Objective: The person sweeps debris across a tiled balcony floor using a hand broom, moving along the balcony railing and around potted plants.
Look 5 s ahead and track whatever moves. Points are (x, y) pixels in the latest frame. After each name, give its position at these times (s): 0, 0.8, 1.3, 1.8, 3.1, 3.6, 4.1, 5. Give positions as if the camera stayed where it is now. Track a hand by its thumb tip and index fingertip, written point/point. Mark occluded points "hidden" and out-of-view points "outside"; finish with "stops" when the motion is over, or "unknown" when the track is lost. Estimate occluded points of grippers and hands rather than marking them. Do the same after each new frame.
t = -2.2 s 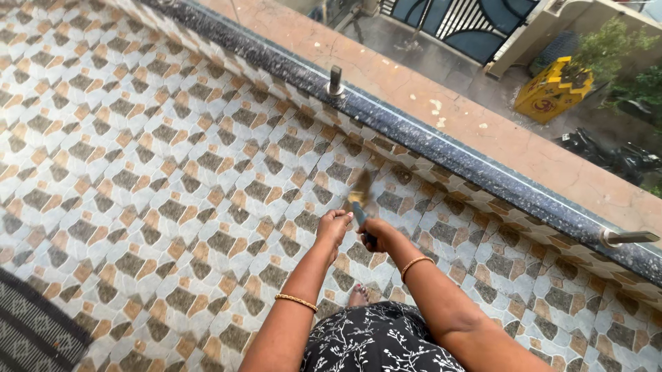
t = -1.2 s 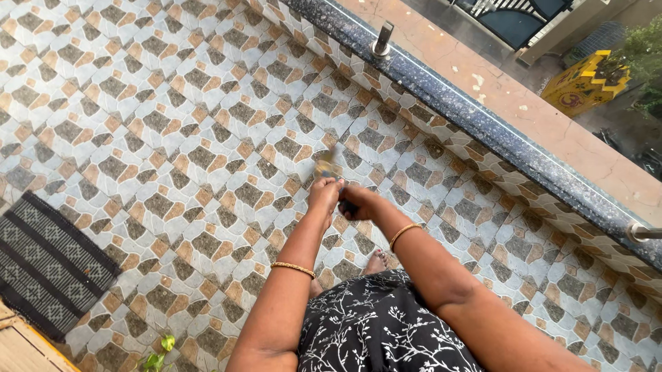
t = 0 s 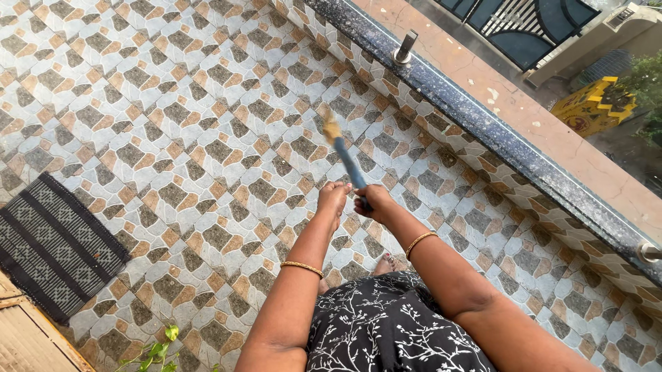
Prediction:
grass hand broom with blue handle: (341, 148) (319, 146) (433, 166) (364, 143) (382, 140) (381, 125) (332, 140) (256, 115)
left hand: (350, 185)/(347, 186) (356, 176)/(353, 178) (384, 169)/(381, 171) (377, 165)/(374, 167) (360, 168)/(360, 168) (343, 164)/(343, 165) (320, 158)/(321, 159) (257, 141)/(260, 141)
right hand: (357, 191)/(358, 194) (372, 166)/(374, 170) (412, 169)/(414, 171) (400, 164)/(405, 168) (386, 166)/(391, 167) (389, 149)/(392, 152) (346, 148)/(348, 150) (295, 123)/(299, 126)

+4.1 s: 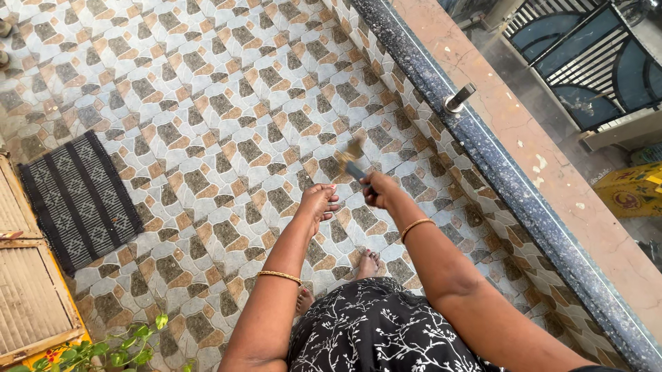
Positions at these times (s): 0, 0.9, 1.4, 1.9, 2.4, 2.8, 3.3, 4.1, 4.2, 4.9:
grass hand broom with blue handle: (353, 168) (284, 130) (329, 172) (259, 117) (289, 163) (272, 105) (293, 162) (353, 147) (369, 163) (367, 132)
left hand: (333, 189)/(335, 190) (276, 160)/(279, 160) (267, 158)/(270, 158) (258, 155)/(260, 155) (250, 158)/(252, 155) (248, 160)/(251, 160) (265, 161)/(267, 162) (301, 162)/(302, 164) (305, 165)/(306, 166) (344, 159)/(344, 162)
right hand: (365, 179)/(366, 182) (319, 145)/(323, 148) (301, 175)/(304, 178) (290, 151)/(293, 156) (266, 170)/(269, 175) (290, 140)/(292, 145) (290, 171)/(293, 173) (340, 171)/(342, 173) (341, 176)/(345, 177) (383, 162)/(389, 165)

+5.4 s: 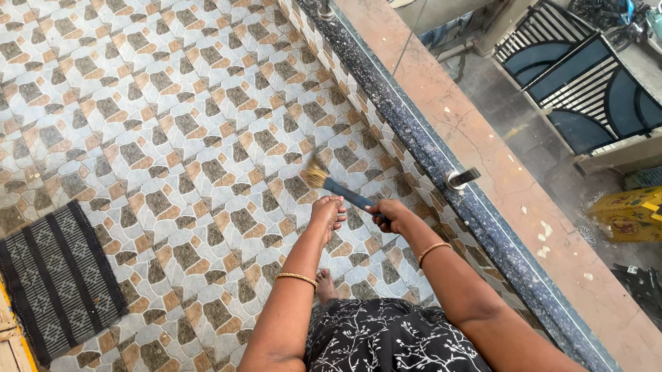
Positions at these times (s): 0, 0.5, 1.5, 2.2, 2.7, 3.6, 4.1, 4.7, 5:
grass hand broom with blue handle: (332, 186) (368, 152) (194, 186) (164, 302) (205, 220) (220, 221) (167, 272) (153, 181) (136, 257)
left hand: (341, 200)/(341, 204) (313, 179)/(313, 179) (212, 180)/(217, 184) (174, 261)/(177, 262) (169, 254)/(173, 256) (167, 270)/(167, 268) (150, 276)/(156, 277) (146, 251)/(150, 253) (144, 243)/(149, 245)
right hand: (367, 209)/(374, 212) (369, 176)/(372, 180) (235, 163)/(244, 169) (207, 267)/(213, 263) (218, 195)/(227, 196) (228, 196)/(236, 194) (190, 255)/(198, 251) (182, 202)/(186, 198) (175, 233)/(180, 230)

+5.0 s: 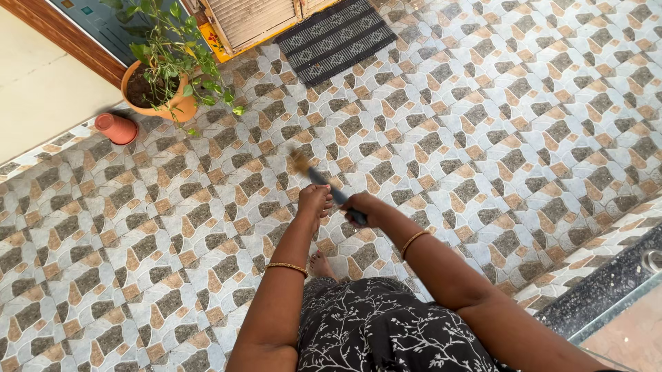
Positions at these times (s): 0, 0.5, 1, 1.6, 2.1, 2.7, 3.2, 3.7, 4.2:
grass hand broom with blue handle: (316, 177) (368, 179) (312, 184) (399, 148) (315, 202) (329, 149) (325, 180) (270, 171) (363, 101)
left hand: (329, 187)/(328, 190) (322, 192)/(321, 194) (330, 188)/(330, 192) (322, 186)/(321, 190) (312, 186)/(311, 188) (301, 180)/(301, 182) (281, 182)/(282, 184) (266, 176)/(267, 178) (307, 146)/(308, 146)
right hand: (342, 206)/(346, 209) (379, 197)/(380, 201) (346, 204)/(350, 209) (360, 183)/(362, 186) (327, 204)/(330, 207) (319, 201)/(321, 203) (321, 198)/(324, 200) (288, 191)/(296, 192) (338, 142)/(342, 142)

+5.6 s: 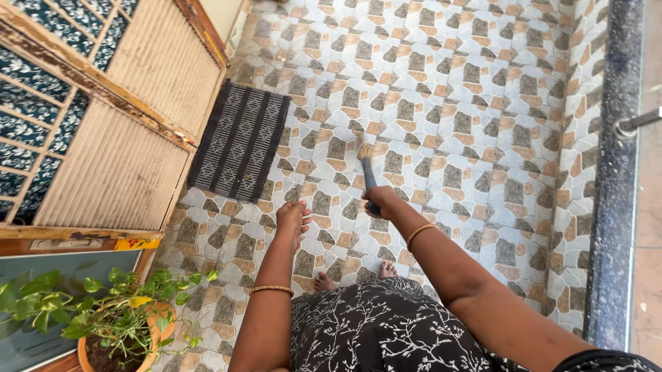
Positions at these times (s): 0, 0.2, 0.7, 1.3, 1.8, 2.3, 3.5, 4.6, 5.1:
grass hand broom with blue handle: (367, 165) (362, 152) (380, 215) (359, 210) (427, 177) (348, 200) (316, 141) (239, 129) (250, 54)
left hand: (304, 203)/(305, 205) (317, 201)/(318, 200) (351, 190)/(351, 190) (354, 189)/(352, 190) (355, 191)/(355, 190) (341, 179)/(341, 178) (290, 147)/(291, 149) (223, 116)/(224, 119) (207, 98)/(209, 99)
right hand: (363, 195)/(366, 197) (362, 197)/(366, 197) (409, 214)/(413, 220) (388, 225)/(393, 228) (432, 200)/(440, 204) (378, 211)/(382, 214) (344, 162)/(346, 165) (266, 135)/(273, 139) (258, 92)/(262, 92)

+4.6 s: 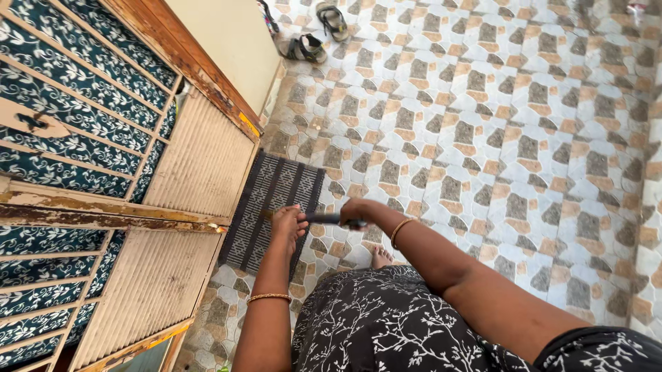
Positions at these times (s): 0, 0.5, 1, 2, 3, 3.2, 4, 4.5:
grass hand broom with blue handle: (313, 218) (320, 136) (301, 187) (423, 138) (444, 151) (411, 206) (495, 140) (477, 217)
left hand: (298, 207)/(298, 209) (279, 185)/(281, 185) (303, 144)/(303, 145) (361, 148)/(363, 146) (396, 161)/(394, 163) (401, 161)/(400, 162) (472, 172)/(460, 191) (496, 212)/(483, 226)
right hand: (342, 225)/(348, 227) (330, 176)/(333, 174) (331, 188)/(334, 191) (423, 177)/(427, 180) (459, 197)/(461, 198) (450, 218)/(455, 223) (464, 181)/(455, 183) (494, 210)/(470, 222)

